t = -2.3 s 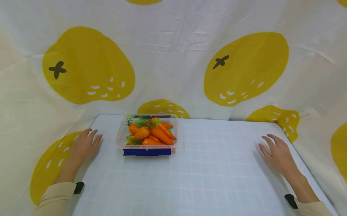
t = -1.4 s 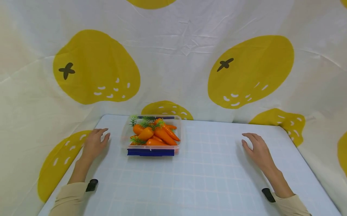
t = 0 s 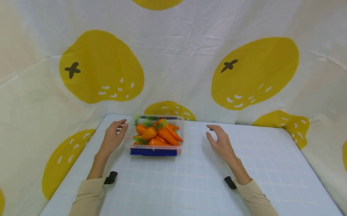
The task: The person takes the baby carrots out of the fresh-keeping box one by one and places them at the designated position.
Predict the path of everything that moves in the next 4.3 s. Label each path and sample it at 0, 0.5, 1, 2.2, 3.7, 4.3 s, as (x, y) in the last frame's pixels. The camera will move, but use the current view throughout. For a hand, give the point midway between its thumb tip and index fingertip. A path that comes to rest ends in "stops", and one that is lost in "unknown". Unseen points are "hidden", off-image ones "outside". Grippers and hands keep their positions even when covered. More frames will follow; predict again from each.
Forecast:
clear plastic box with blue clips: (155, 136) (155, 136) (155, 136) (155, 136) (167, 142) (175, 145)
orange toy carrot: (170, 130) (170, 130) (170, 130) (170, 131) (182, 136) (189, 140)
orange toy carrot: (168, 137) (168, 137) (168, 137) (168, 137) (180, 144) (187, 148)
light orange toy carrot: (146, 136) (146, 136) (146, 136) (146, 135) (158, 142) (165, 146)
orange toy carrot: (159, 143) (159, 143) (159, 143) (159, 143) (171, 151) (179, 155)
left hand: (125, 123) (126, 123) (126, 124) (127, 126) (139, 132) (145, 135)
right hand: (207, 131) (192, 130) (185, 131) (184, 131) (197, 138) (205, 142)

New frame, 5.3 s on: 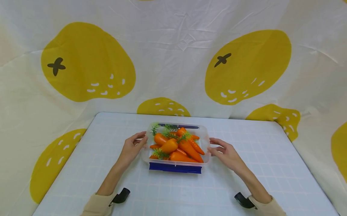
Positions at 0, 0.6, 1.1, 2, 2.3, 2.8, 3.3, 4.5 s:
orange toy carrot: (191, 141) (192, 141) (191, 142) (191, 142) (191, 142) (192, 140) (196, 133) (225, 138)
right hand: (208, 145) (207, 138) (197, 134) (186, 135) (186, 135) (187, 133) (192, 127) (227, 130)

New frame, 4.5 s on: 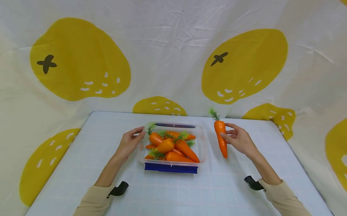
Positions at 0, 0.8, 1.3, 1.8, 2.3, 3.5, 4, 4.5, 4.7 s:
orange toy carrot: (222, 137) (217, 143) stops
orange toy carrot: (186, 150) (186, 150) (186, 150) (186, 150) (186, 150) (186, 150) (187, 151) (193, 141) (196, 137)
right hand: (223, 130) (220, 137) (216, 137) (217, 135) (212, 132) (182, 142) (178, 142) (188, 133) (193, 129)

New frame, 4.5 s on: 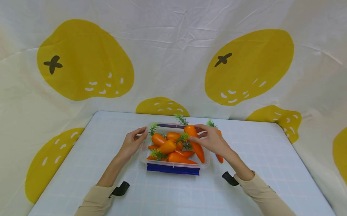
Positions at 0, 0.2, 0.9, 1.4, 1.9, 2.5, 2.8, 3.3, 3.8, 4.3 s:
orange toy carrot: (195, 142) (199, 138) (217, 134) (228, 139) (231, 145) (230, 148) stops
right hand: (190, 134) (195, 130) (218, 125) (230, 130) (235, 137) (232, 140) (230, 141) (232, 139) (229, 135) (216, 131)

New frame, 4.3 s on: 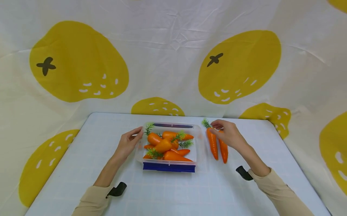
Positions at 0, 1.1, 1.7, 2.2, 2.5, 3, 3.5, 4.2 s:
light orange toy carrot: (160, 148) (160, 148) (160, 147) (161, 147) (163, 146) (171, 144) (185, 136) (207, 127)
right hand: (210, 129) (169, 135) (158, 145) (160, 148) (166, 146) (176, 145) (191, 139) (213, 132)

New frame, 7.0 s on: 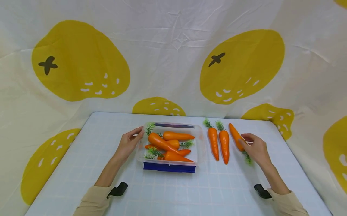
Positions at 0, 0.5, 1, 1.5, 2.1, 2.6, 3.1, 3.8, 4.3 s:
orange toy carrot: (176, 157) (176, 157) (176, 157) (176, 157) (176, 157) (176, 157) (175, 157) (181, 155) (190, 147)
right hand: (241, 138) (230, 133) (214, 131) (197, 134) (179, 143) (171, 151) (166, 157) (171, 154) (185, 141)

